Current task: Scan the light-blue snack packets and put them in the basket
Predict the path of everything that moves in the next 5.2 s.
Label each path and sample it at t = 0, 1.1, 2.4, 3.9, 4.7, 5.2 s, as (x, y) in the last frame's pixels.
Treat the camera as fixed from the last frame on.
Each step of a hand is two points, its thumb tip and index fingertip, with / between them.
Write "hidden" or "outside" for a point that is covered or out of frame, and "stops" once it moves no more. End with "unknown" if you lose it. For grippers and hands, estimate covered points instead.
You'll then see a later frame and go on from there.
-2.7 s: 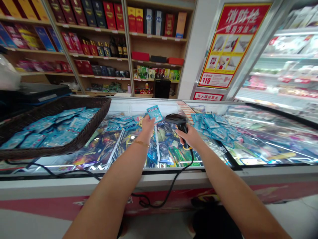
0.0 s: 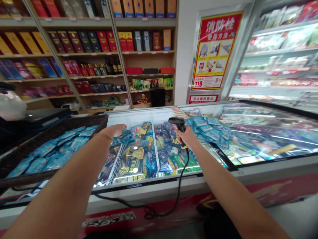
black handheld barcode scanner: (179, 125) (184, 125) (177, 129) (215, 122) (179, 125) (179, 125)
right hand: (174, 130)/(179, 129) (178, 131)/(183, 131) (175, 138)/(177, 137) (207, 126)/(212, 127) (172, 129)/(177, 129) (173, 130)/(178, 130)

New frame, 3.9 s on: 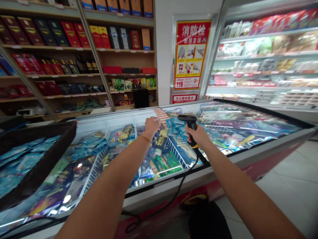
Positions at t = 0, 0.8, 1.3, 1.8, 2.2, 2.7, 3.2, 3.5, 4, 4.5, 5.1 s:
black handheld barcode scanner: (190, 123) (156, 129) (157, 128) (157, 127) (157, 127) (155, 129) (154, 131) (154, 130) (188, 120) (212, 119) (173, 122)
light-blue snack packet: hidden hidden (92, 135) (117, 130) (137, 125) (135, 125) (136, 125) (136, 126) (158, 120) hidden hidden
left hand: (153, 122)/(152, 120) (97, 140)/(89, 137) (98, 139)/(87, 132) unknown
right hand: (183, 128)/(187, 128) (150, 134)/(155, 133) (150, 134)/(156, 134) (151, 132)/(157, 132) (151, 133)/(157, 132) (151, 138)/(155, 137) (151, 140)/(154, 138) (151, 139)/(154, 138) (181, 126)/(186, 125) (203, 125)/(209, 126) (167, 127)/(171, 127)

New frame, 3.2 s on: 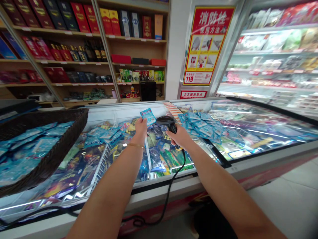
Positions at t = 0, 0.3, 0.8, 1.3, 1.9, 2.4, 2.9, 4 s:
black handheld barcode scanner: (169, 123) (169, 123) (210, 114) (238, 115) (192, 115) (171, 124) (174, 124) (170, 126)
light-blue snack packet: (148, 117) (148, 117) (172, 113) hidden hidden hidden hidden hidden
light-blue snack packet: hidden hidden hidden hidden hidden hidden (141, 113) (147, 119)
left hand: (148, 116)/(148, 116) (148, 117)/(147, 117) (169, 114)/(164, 110) unknown
right hand: (166, 133)/(170, 131) (166, 132)/(169, 131) (201, 120)/(206, 120) (226, 121)/(233, 122) (184, 121)/(189, 121) (164, 129)/(169, 129) (167, 129)/(172, 129) (167, 136)/(169, 135)

